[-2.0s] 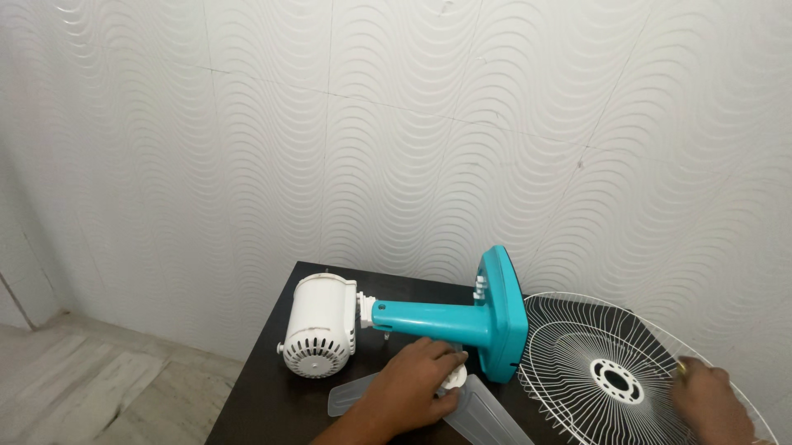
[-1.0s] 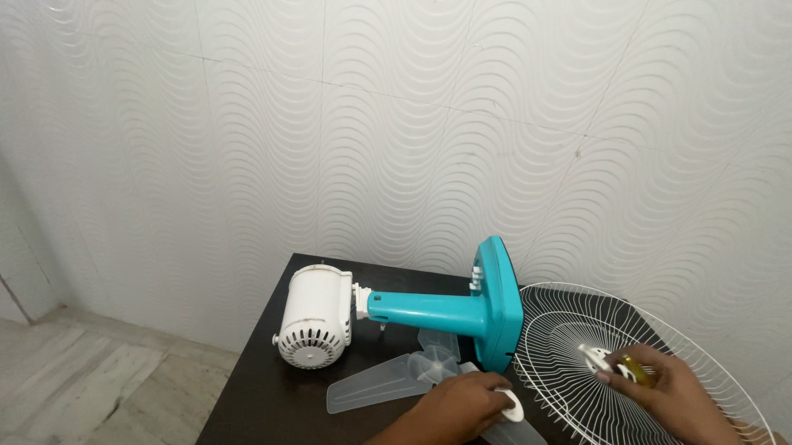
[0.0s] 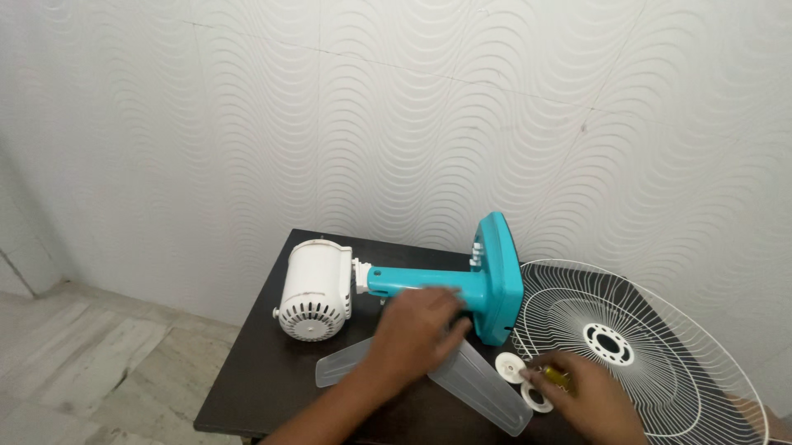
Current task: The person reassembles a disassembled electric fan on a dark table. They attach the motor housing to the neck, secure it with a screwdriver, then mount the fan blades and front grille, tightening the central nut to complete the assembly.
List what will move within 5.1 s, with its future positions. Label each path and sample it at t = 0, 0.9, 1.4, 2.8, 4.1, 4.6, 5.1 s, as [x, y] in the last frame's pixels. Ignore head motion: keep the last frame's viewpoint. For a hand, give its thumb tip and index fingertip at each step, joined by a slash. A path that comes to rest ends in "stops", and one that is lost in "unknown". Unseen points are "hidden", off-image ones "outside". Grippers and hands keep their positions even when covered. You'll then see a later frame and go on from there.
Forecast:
teal fan stand with white motor: [408, 282] [421, 262] [422, 266] [426, 278] [440, 287] [445, 291] hidden
white wire fan grille: [608, 344] [608, 344] [608, 344] [633, 339] [343, 221] [325, 248] [330, 254]
yellow-handled screwdriver: [556, 376] [529, 297] [537, 306] [572, 342] [407, 363] [390, 371] [434, 362]
left hand: [463, 330]/[458, 310] [345, 268]/[307, 225] [345, 284]/[306, 231] [357, 290]/[307, 238] [376, 305]/[328, 246] [380, 304]/[339, 242] unknown
right hand: [520, 371]/[532, 369] [501, 285]/[514, 288] [498, 302]/[523, 289] [571, 349]/[573, 339] [407, 354]/[387, 338] [385, 365]/[372, 352] [420, 364]/[410, 350]

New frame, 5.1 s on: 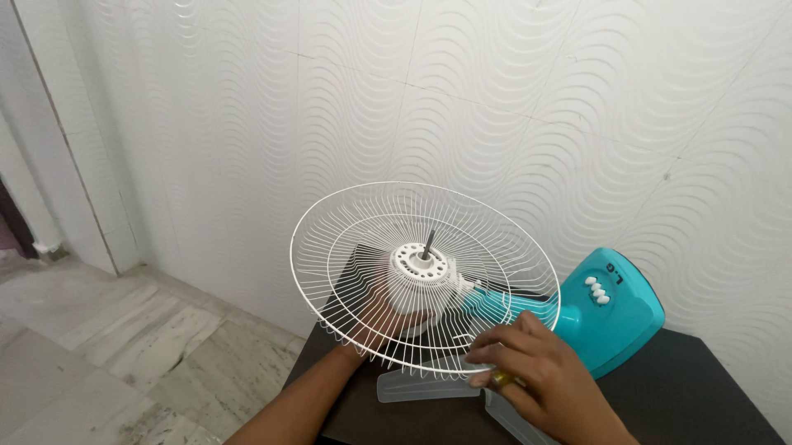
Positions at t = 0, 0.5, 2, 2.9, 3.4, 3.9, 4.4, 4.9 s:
yellow-handled screwdriver: [500, 379] [568, 329] hidden [565, 366] [574, 357] [602, 374] [595, 401] [548, 384]
right hand: [486, 379]/[476, 365] [537, 310]/[569, 302] [546, 251]/[533, 263] [523, 366]/[548, 306] [533, 346]/[551, 300] [579, 367]/[573, 362] [556, 402]/[567, 383] [516, 403]/[534, 357]

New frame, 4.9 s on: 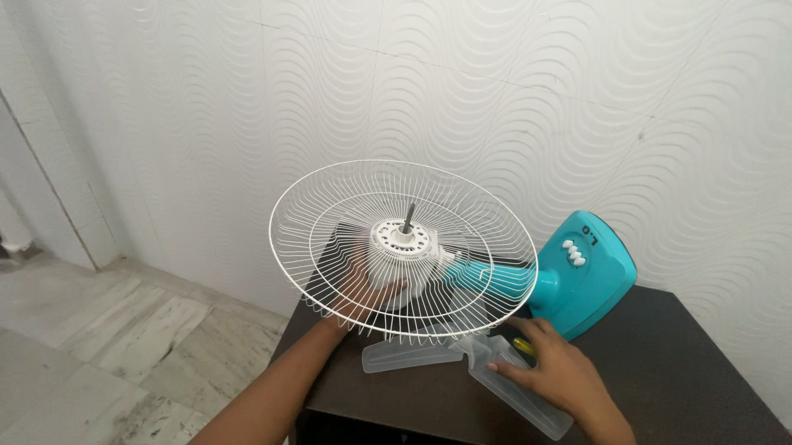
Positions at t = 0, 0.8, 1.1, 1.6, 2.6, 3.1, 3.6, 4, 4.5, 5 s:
white plastic ring nut: [579, 393] [589, 382] [489, 232] [417, 199] [410, 234] stops
yellow-handled screwdriver: [525, 347] [615, 360] [548, 247] [456, 216] [441, 224] [454, 220] stops
right hand: [494, 368]/[511, 323] [594, 372]/[610, 357] [502, 248]/[512, 232] [427, 227]/[431, 200] [423, 243]/[418, 221] [441, 242]/[428, 233] [443, 248]/[428, 236] [443, 250]/[423, 232] [442, 246]/[432, 238] [443, 247]/[428, 230]

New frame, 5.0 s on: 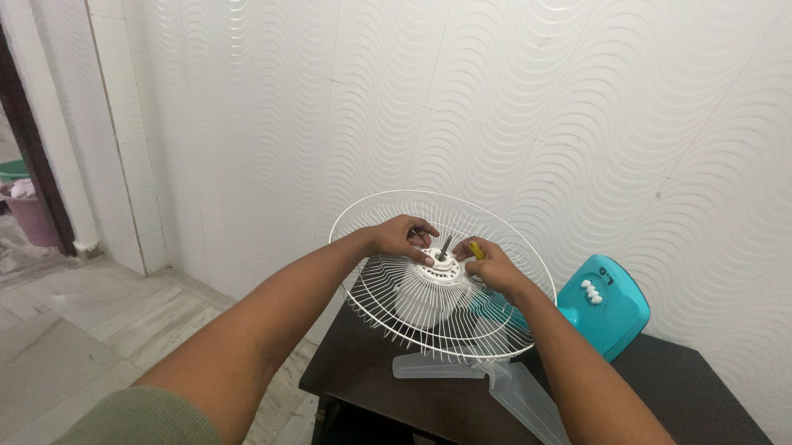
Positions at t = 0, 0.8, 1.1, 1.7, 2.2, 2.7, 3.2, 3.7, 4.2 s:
yellow-handled screwdriver: [478, 251] [476, 251] [475, 253] [476, 255] [475, 255] [471, 256] [476, 253] [458, 260] [459, 259]
left hand: [428, 266]/[435, 237] [425, 262]/[431, 237] [435, 245]/[438, 233] [427, 265]/[433, 239] [426, 271]/[433, 240] [429, 269]/[437, 242] [431, 270]/[436, 238] [429, 264]/[438, 233] [432, 275]/[437, 232]

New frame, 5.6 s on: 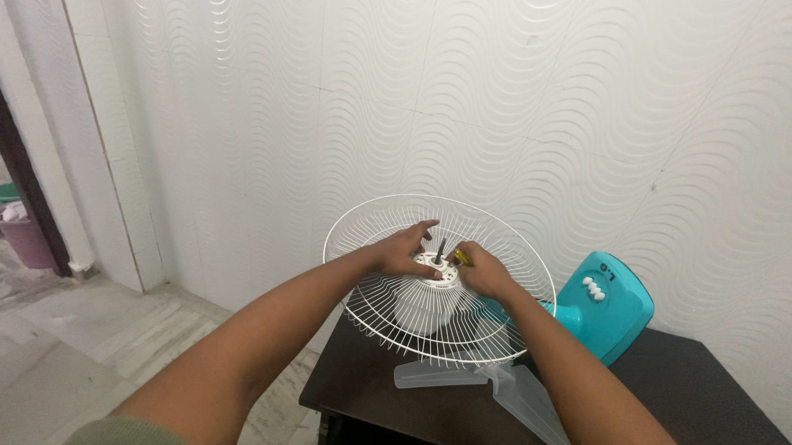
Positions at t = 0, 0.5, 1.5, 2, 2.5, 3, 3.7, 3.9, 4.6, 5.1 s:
clear plastic fan blades: [493, 368] [493, 368] [493, 368] [493, 368] [493, 368] [493, 368] [503, 372] [498, 368] [614, 429] [534, 251]
yellow-handled screwdriver: [462, 257] [460, 262] [462, 254] [461, 253] [470, 252] [592, 266] [532, 388] [521, 385] outside [599, 282]
left hand: [438, 279]/[435, 221] [430, 277]/[433, 211] [433, 264]/[429, 208] [435, 276]/[436, 221] [427, 276]/[441, 223] [425, 275]/[444, 224] [485, 423]/[510, 383] [477, 397]/[481, 350] outside/[599, 429] [487, 279]/[523, 258]
right hand: [461, 269]/[454, 255] [462, 274]/[448, 257] [461, 267]/[452, 261] [460, 265]/[452, 253] [469, 268]/[456, 264] [579, 271]/[562, 254] [501, 411]/[516, 350] [495, 409]/[509, 350] outside/[651, 429] [546, 296]/[561, 249]

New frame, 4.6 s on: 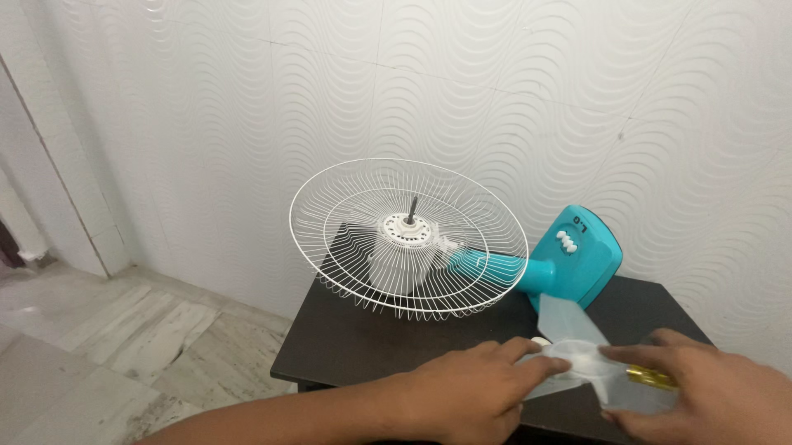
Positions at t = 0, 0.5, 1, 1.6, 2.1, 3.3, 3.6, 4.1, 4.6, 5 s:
clear plastic fan blades: [579, 362] [495, 196] [411, 185] [407, 204] [412, 213] stops
round white blade cap: [541, 342] [541, 342] [541, 342] [541, 342] [541, 342] [424, 202] [412, 188] [418, 192] [421, 204] [415, 190]
yellow-handled screwdriver: [651, 377] [563, 226] [460, 190] [449, 219] [567, 261] [468, 196] [460, 206] [449, 222] stops
left hand: [511, 412]/[566, 364] [452, 231]/[487, 206] [377, 197]/[403, 184] [368, 226]/[396, 209] [438, 249]/[441, 222] [438, 227]/[447, 187] [428, 196]/[417, 187] [426, 201]/[425, 193] [422, 203]/[429, 196] [422, 184]/[411, 195]
right hand: [618, 421]/[616, 361] [513, 244]/[526, 197] [428, 216]/[435, 190] [422, 237]/[424, 203] [552, 271]/[566, 285] [445, 192]/[448, 208] [439, 202]/[445, 203] [436, 229]/[439, 212] stops

